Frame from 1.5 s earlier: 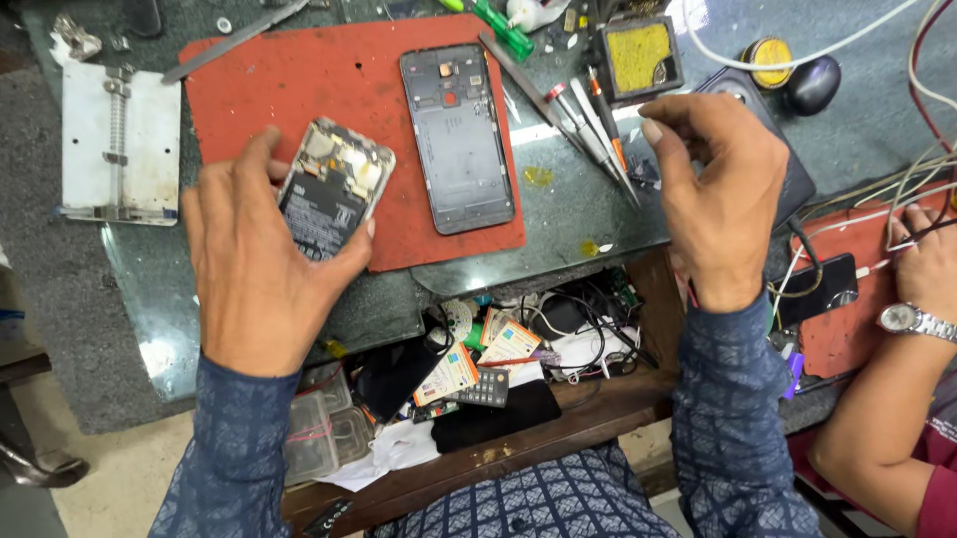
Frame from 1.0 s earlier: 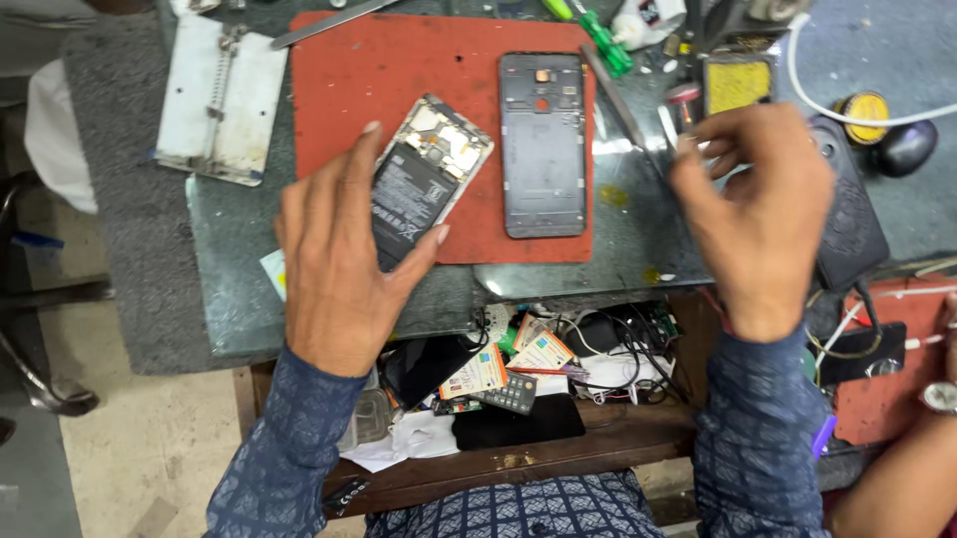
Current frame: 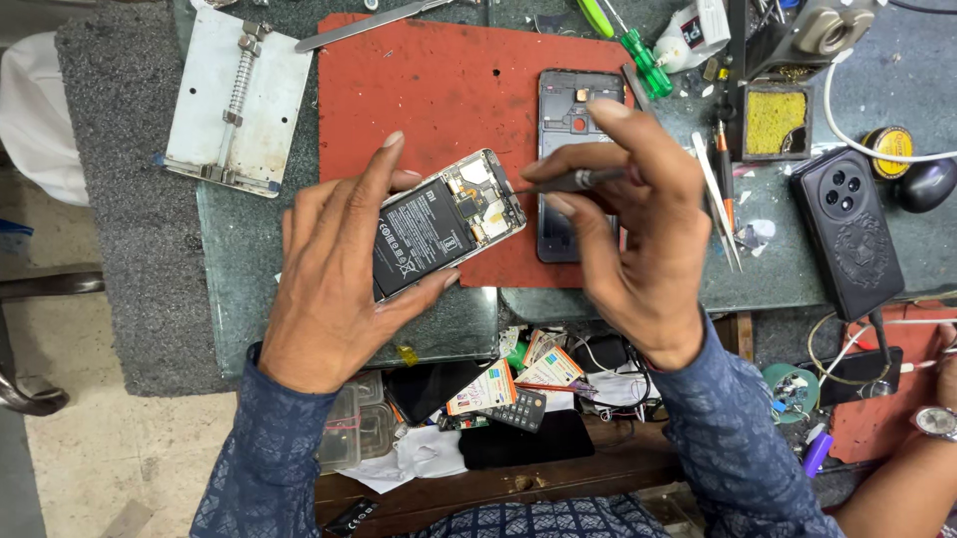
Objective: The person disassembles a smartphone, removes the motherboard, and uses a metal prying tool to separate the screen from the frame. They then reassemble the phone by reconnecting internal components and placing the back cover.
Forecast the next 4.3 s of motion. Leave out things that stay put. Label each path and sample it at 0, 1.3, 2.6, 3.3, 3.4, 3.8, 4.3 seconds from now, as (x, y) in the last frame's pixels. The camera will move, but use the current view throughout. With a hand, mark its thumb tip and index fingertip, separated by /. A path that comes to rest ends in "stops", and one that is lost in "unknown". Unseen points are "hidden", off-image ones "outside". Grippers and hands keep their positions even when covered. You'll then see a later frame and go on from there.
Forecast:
opened smartphone body with battery: (431, 232) (436, 237) (465, 231) (481, 225) (482, 228) (411, 259) (436, 246)
phone motherboard: (481, 197) (471, 217) (485, 218) (491, 214) (492, 217) (491, 212) (490, 207)
precision screwdriver with red cap: (576, 181) (497, 187) (552, 175) (649, 178) (655, 179) (761, 190) (587, 223)
narrow dark metal bracket: (502, 182) (486, 203) (501, 200) (503, 193) (505, 195) (585, 224) (585, 224)
left hand: (450, 287)/(389, 140) (459, 250)/(444, 188) (495, 230)/(482, 192) (526, 245)/(492, 111) (529, 245)/(486, 104) (626, 298)/(631, 148) (475, 296)/(413, 187)
right hand: (567, 189)/(612, 111) (538, 200)/(475, 126) (538, 180)/(568, 105) (623, 188)/(714, 116) (632, 189)/(728, 121) (741, 198)/(862, 144) (577, 228)/(627, 159)

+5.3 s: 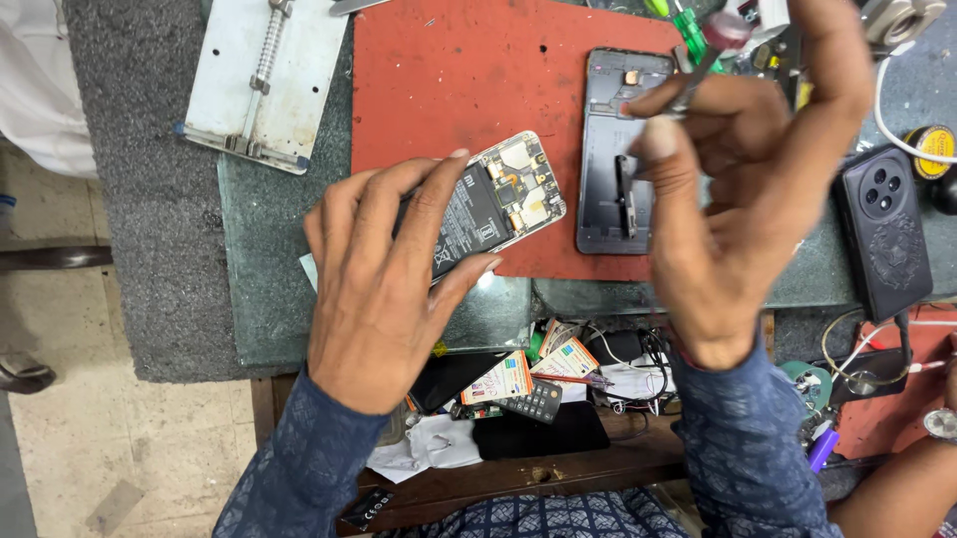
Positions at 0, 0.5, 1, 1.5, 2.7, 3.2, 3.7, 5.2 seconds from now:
opened smartphone body with battery: (476, 212) (498, 256) (548, 276) (548, 282) (555, 309) (564, 322) (560, 298) (560, 292)
phone motherboard: (523, 182) (513, 184) (539, 188) (548, 199) (571, 217) (581, 226) (568, 216) (564, 214)
precision screwdriver with red cap: (695, 78) (750, 206) (776, 274) stops
left hand: (492, 272)/(455, 161) (506, 242)/(473, 201) (533, 258)/(518, 199) (534, 270)/(520, 201) (540, 285)/(530, 208) (551, 300)/(547, 213) (543, 285)/(532, 194) (543, 285)/(525, 210)
right hand: (668, 147)/(782, 58) (716, 223)/(742, 197) (609, 257)/(624, 235) (586, 272)/(591, 236) (579, 289)/(568, 262) (583, 292)/(580, 273) (585, 272)/(613, 252) (589, 340)/(620, 247)

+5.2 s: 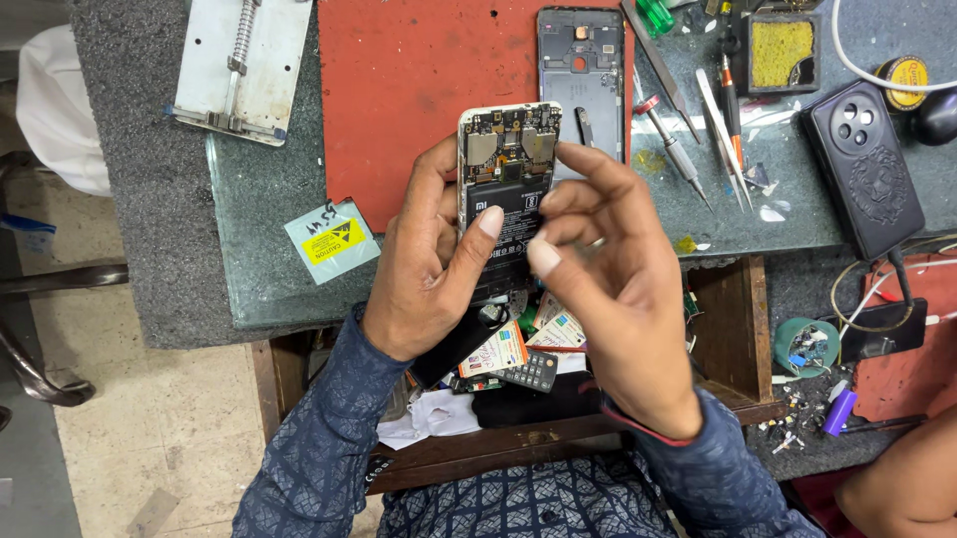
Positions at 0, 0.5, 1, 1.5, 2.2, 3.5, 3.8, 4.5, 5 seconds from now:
opened smartphone body with battery: (505, 209) (496, 210) (508, 223) stops
phone motherboard: (510, 140) (511, 144) (530, 153) (530, 153) (517, 150) (523, 153) (525, 155) (535, 163) (531, 156)
right hand: (537, 253)/(560, 162) (512, 228)/(498, 175) (521, 222)/(521, 192) (526, 215)/(510, 179) (571, 189)/(589, 171) (554, 192)/(594, 133) (538, 205)/(586, 127) (547, 210)/(593, 123) (568, 172)/(577, 123)

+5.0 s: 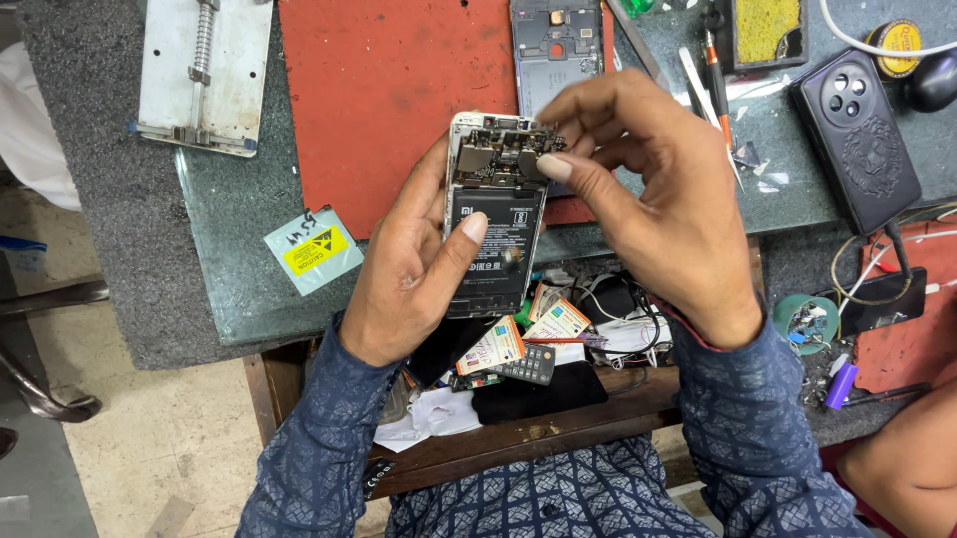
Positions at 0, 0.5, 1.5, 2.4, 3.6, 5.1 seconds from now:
opened smartphone body with battery: (493, 224) (484, 217) (473, 209) (467, 202) (463, 189) (415, 157)
phone motherboard: (508, 155) (499, 123) (488, 105) (479, 96) (465, 81) (382, 49)
narrow dark metal bracket: (567, 134) (567, 134) (567, 134) (567, 134) (567, 134) (497, 123)
left hand: (480, 221)/(461, 128) (474, 209)/(453, 115) (461, 198)/(432, 106) (458, 190)/(431, 99) (449, 186)/(407, 91) (384, 183)/(314, 88)
right hand: (548, 170)/(554, 119) (536, 136)/(545, 115) (543, 302)/(554, 300) (650, 80)/(643, 71) (616, 88)/(627, 62) (492, 140)/(527, 132)

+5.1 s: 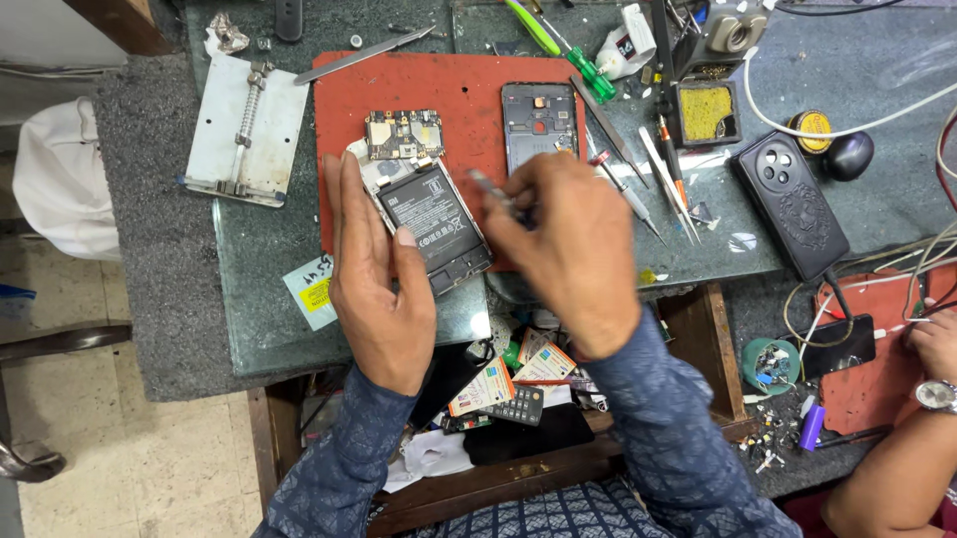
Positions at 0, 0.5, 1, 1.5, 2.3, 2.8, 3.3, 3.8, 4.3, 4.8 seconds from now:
phone back cover: (540, 138) (543, 160) (562, 151) (557, 151) (566, 221) (624, 178) (599, 177) (576, 194) stops
small fingerprint sensor with flex cable: (564, 142) (564, 142) (580, 143) (528, 174) stops
small camera lens frame: hidden hidden hidden hidden (509, 141) (509, 141) (520, 145) (569, 131) (564, 131) (558, 132)
left hand: (397, 238)/(346, 162) (381, 241)/(338, 167) (387, 239)/(368, 167) (402, 233)/(393, 167) (527, 261)/(536, 210) (510, 160)/(502, 125) (522, 155)/(510, 135) (569, 140)/(565, 125) (564, 140)/(556, 131) (542, 126)/(539, 104)
right hand: (489, 205)/(518, 198) (577, 201)/(599, 211) (602, 189)/(626, 161) (576, 201)/(585, 173) (591, 300)/(592, 276) (643, 223)/(668, 199) (614, 224)/(647, 187) (598, 229)/(614, 192) stops

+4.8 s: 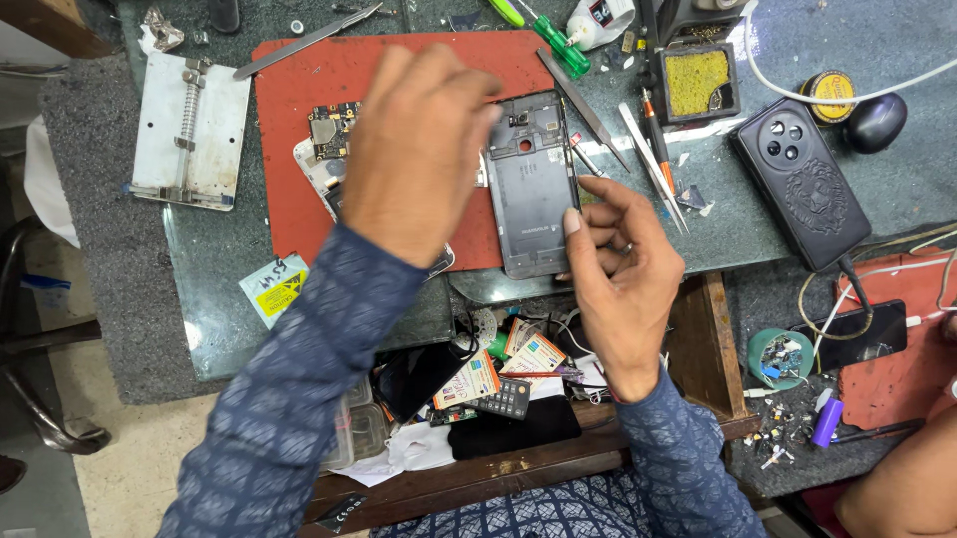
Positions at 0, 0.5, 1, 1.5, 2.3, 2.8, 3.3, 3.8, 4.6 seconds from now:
opened smartphone body with battery: (329, 187) (329, 187) (329, 187) (329, 187) (354, 228) (337, 225) (358, 228) (376, 234) (377, 238)
phone motherboard: (332, 130) (332, 130) (332, 130) (332, 130) (332, 130) (320, 134) (371, 142) (404, 155) (406, 172)
phone back cover: (532, 185) (526, 184) (526, 184) (526, 184) (495, 126) outside (338, 18) stops
narrow dark metal bracket: hidden (437, 208) (434, 208) (485, 171) (485, 138) hidden hidden hidden hidden
small fingerprint sensor with flex cable: (481, 171) (481, 171) (473, 176) (546, 167) (497, 159) outside outside stops
scalpel blade: (484, 167) (484, 167) (484, 167) (484, 167) (484, 167) (484, 167) (484, 167) (480, 160) (519, 153)
left hand: (491, 114)/(486, 89) (430, 185)/(433, 174) (427, 192)/(427, 176) (477, 164)/(473, 138) (343, 215)/(327, 172) (432, 246)/(292, 181) (424, 274)/(336, 166) (424, 286)/(363, 178) (388, 181)/(401, 152)
right hand: (571, 221)/(585, 182) (560, 198)/(570, 181) (475, 189)/(486, 168) (549, 175)/(562, 161) (562, 129)/(581, 134) outside (476, 179)/(517, 157) (495, 185)/(514, 173) (437, 221)/(454, 183)

